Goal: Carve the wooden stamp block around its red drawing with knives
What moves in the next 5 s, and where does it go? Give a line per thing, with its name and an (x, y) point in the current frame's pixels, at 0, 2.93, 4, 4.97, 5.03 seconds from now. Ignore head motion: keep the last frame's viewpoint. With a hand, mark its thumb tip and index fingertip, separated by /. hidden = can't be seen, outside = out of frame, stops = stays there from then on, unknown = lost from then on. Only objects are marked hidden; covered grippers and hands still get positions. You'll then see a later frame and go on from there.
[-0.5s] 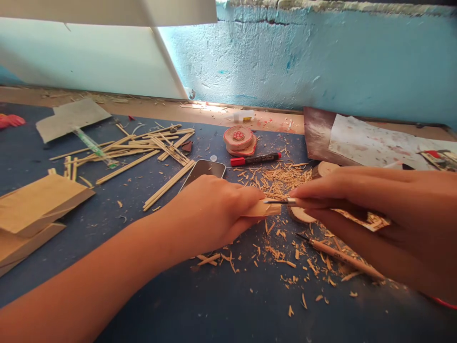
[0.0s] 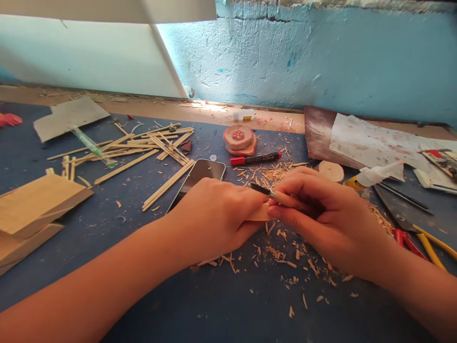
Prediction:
light wooden stamp block: (261, 212) (270, 220) (268, 219) hidden hidden
carving knife with pale wooden handle: (286, 199) hidden (300, 213) (292, 240) (293, 243)
left hand: (261, 212)/(252, 216) (250, 221)/(258, 218) (252, 219)/(261, 216) unknown

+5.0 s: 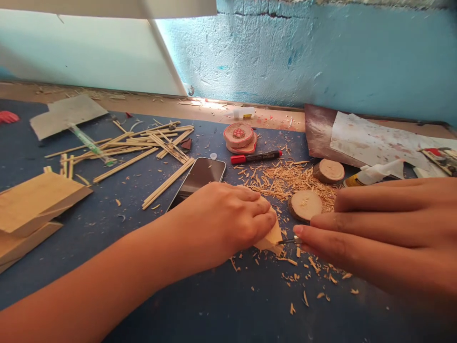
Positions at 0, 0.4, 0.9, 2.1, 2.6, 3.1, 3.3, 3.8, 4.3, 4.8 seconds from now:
light wooden stamp block: hidden hidden (291, 198) (295, 191) stops
carving knife with pale wooden handle: (295, 241) (297, 235) (421, 150) (359, 208) (352, 206) (345, 204) (347, 206) (339, 205) (336, 207) (351, 202)
right hand: (334, 241)/(312, 253) (321, 230)/(307, 240) (368, 165)/(420, 113) (417, 123)/(397, 214) (424, 147)/(369, 231) (376, 129)/(365, 187) (412, 135)/(404, 208) (406, 137)/(393, 205) (413, 124)/(375, 184) (422, 121)/(403, 193)

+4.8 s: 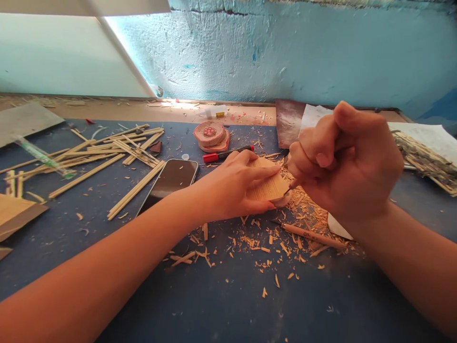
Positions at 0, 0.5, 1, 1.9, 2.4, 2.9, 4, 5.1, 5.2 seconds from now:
left hand: (271, 208)/(281, 172) (272, 206)/(285, 176) (275, 203)/(283, 178) (271, 206)/(286, 177) (271, 208)/(281, 178) (270, 206)/(283, 182) (268, 207)/(283, 177) unknown
right hand: (332, 105)/(331, 172) (330, 143)/(321, 211) (307, 132)/(313, 195) (328, 137)/(324, 205) (354, 117)/(349, 180) (299, 142)/(307, 202) (327, 103)/(321, 155) (308, 124)/(322, 194) (300, 130)/(320, 200)

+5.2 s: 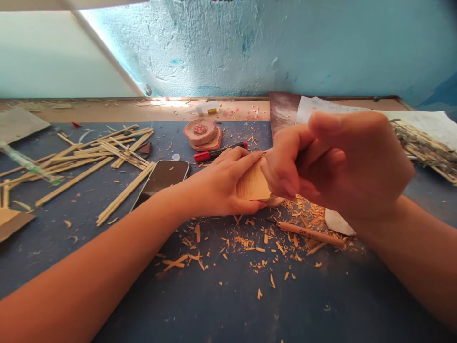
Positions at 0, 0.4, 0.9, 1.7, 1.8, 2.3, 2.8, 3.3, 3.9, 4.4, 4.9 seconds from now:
carving knife with pale wooden handle: hidden (274, 192) (278, 194) (307, 172) stops
carving knife with brown lettered handle: (308, 233) (308, 233) (308, 233) (292, 230) (292, 226) (289, 200) stops
right hand: (283, 121)/(308, 200) (300, 119)/(335, 196) (271, 120)/(299, 175) (294, 235)/(300, 236) (295, 232)/(303, 236) (311, 211)/(287, 199) (315, 209)/(292, 196) (317, 205)/(291, 197) (317, 204)/(291, 196) (318, 205)/(291, 198) (322, 211)/(289, 200)

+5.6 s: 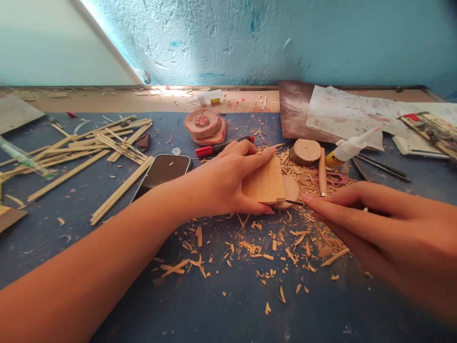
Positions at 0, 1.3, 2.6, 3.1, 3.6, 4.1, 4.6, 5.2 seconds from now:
left hand: (270, 213)/(277, 150) (271, 213)/(275, 150) (271, 214)/(274, 150) (269, 214)/(277, 151) (270, 213)/(275, 150) (272, 213)/(275, 149) (269, 215)/(275, 150) (278, 182)/(275, 150)
right hand: (313, 224)/(292, 202) (334, 212)/(305, 203) (322, 207)/(302, 206) (326, 209)/(307, 205) (332, 210)/(306, 204) (322, 212)/(300, 202) (321, 214)/(303, 211) (329, 207)/(316, 211)

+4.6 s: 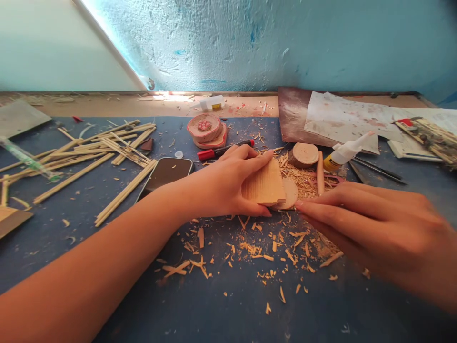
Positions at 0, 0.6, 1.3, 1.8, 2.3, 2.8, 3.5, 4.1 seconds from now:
carving knife with brown lettered handle: (295, 207) (302, 202) (304, 202) (305, 202) (303, 204) (304, 203) (301, 210) (305, 204)
left hand: (269, 216)/(274, 154) (277, 184)/(274, 153) (277, 184)/(273, 153) (279, 184)/(274, 154) stops
right hand: (318, 215)/(301, 212) (326, 208)/(314, 212) unknown

